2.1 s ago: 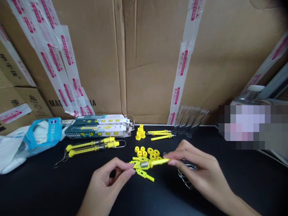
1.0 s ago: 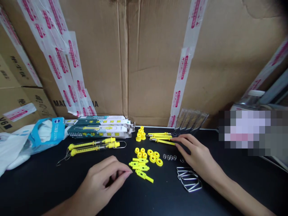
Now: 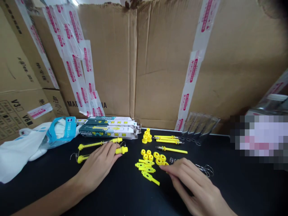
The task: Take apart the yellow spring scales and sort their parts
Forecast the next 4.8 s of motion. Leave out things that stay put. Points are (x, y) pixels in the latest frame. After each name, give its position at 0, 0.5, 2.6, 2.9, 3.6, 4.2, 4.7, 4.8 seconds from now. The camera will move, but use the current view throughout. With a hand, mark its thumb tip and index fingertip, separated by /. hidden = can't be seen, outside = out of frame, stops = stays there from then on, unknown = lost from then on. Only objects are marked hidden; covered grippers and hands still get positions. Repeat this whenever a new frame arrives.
yellow spring scale with clear tube: (103, 155) (115, 189) (130, 192) (128, 186) (128, 185) (126, 191) (129, 193) (129, 191)
yellow spring scale with hook: (100, 143) (108, 154) (108, 143) stops
U-shaped metal wire handle: (138, 166) (157, 209) hidden hidden (161, 186) (161, 193) (164, 202) (163, 201)
left hand: (121, 153)/(119, 150) (130, 190)/(140, 198) (147, 191)/(147, 190) (144, 193)/(149, 191) (140, 191)/(150, 179) (139, 186)/(139, 194) (140, 193)/(138, 193) (141, 189)/(138, 193)
right hand: (173, 175)/(161, 166) (182, 156)/(173, 152) unknown

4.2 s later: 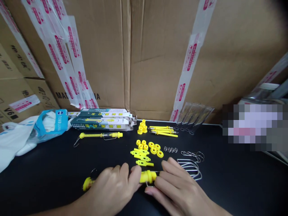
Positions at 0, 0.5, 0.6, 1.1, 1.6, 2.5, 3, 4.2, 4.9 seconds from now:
yellow spring scale with clear tube: (120, 180) (124, 182) (123, 180) (123, 178) (122, 181) (114, 179) (113, 187) (115, 192) (120, 185)
U-shaped metal wire handle: (154, 179) (156, 187) (155, 187) (154, 177) (154, 186) (153, 178) (149, 187) (154, 190) (159, 187)
left hand: (133, 175)/(133, 182) (135, 181)/(133, 181) (135, 177)/(132, 181) (145, 188)/(142, 173) (148, 197)/(140, 179) (135, 178)/(138, 170) (138, 189)/(141, 177) (136, 187)/(142, 177) (137, 179)/(135, 186)
right hand: (151, 188)/(161, 199) (155, 198)/(162, 208) (154, 198)/(164, 206) (153, 191)/(147, 172) (163, 183)/(149, 186) (156, 185)/(149, 175) (151, 187)/(139, 176) (145, 187)/(162, 197) (142, 188)/(166, 196)

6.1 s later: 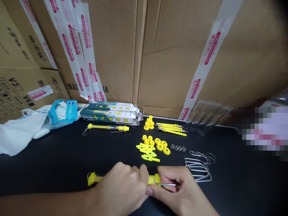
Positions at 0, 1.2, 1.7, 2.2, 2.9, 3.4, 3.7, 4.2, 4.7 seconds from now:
yellow spring scale with clear tube: (124, 179) (125, 173) (128, 178) (129, 168) (125, 173) (127, 179) (125, 177) (123, 172) (126, 171)
U-shaped metal wire handle: (166, 184) (165, 174) (169, 179) (168, 163) (165, 173) (164, 179) (161, 188) (165, 182) (166, 182)
left hand: (140, 187)/(137, 183) (149, 173)/(142, 176) (153, 178)/(149, 168) (153, 179)/(147, 161) (150, 176)/(144, 169) (155, 193)/(142, 182) (150, 187)/(138, 175) (144, 179)/(140, 169) (155, 180)/(150, 167)
right hand: (144, 186)/(176, 192) (164, 165)/(155, 165) (167, 172)/(167, 173) (169, 162)/(160, 161) (158, 189)/(155, 169) (170, 187)/(170, 188) (167, 189)/(175, 210) (169, 184)/(164, 186) (167, 183)/(174, 191)

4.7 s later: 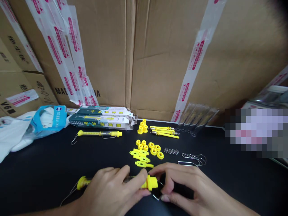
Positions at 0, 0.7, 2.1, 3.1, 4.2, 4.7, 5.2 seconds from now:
yellow spring scale with clear tube: (117, 183) (116, 181) (115, 182) (115, 185) (117, 189) (113, 191) (117, 188)
U-shaped metal wire handle: (159, 191) (187, 171) (190, 170) stops
left hand: (147, 191)/(144, 175) (143, 187)/(143, 174) (145, 188)/(141, 174) (147, 191)/(145, 179) (149, 204)/(147, 181) (143, 190)/(147, 182) (149, 195)/(146, 178)
right hand: (161, 192)/(168, 200) (188, 176)/(178, 163) (173, 182)/(168, 166) (153, 185)/(157, 195) unknown

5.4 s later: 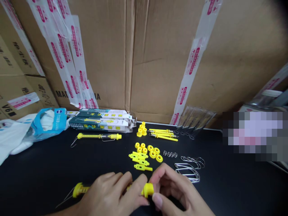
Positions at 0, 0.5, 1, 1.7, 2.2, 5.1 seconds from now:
left hand: (146, 197)/(142, 179) (147, 203)/(144, 184) (150, 207)/(145, 189) (150, 202)/(141, 190) (147, 199)/(142, 184) unknown
right hand: (148, 195)/(150, 189) (147, 194)/(155, 196) (150, 197)/(153, 191) (149, 190)/(147, 176) (149, 208)/(147, 183) unknown

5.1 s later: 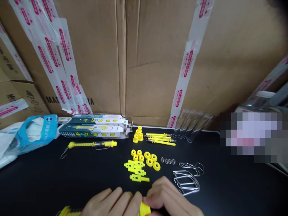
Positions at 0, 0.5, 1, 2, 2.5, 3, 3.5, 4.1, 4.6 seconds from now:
flat yellow slotted piece with stem: (139, 178) (139, 178) (139, 178) (139, 178) (139, 178) (139, 178) (139, 182) (135, 185) (131, 180)

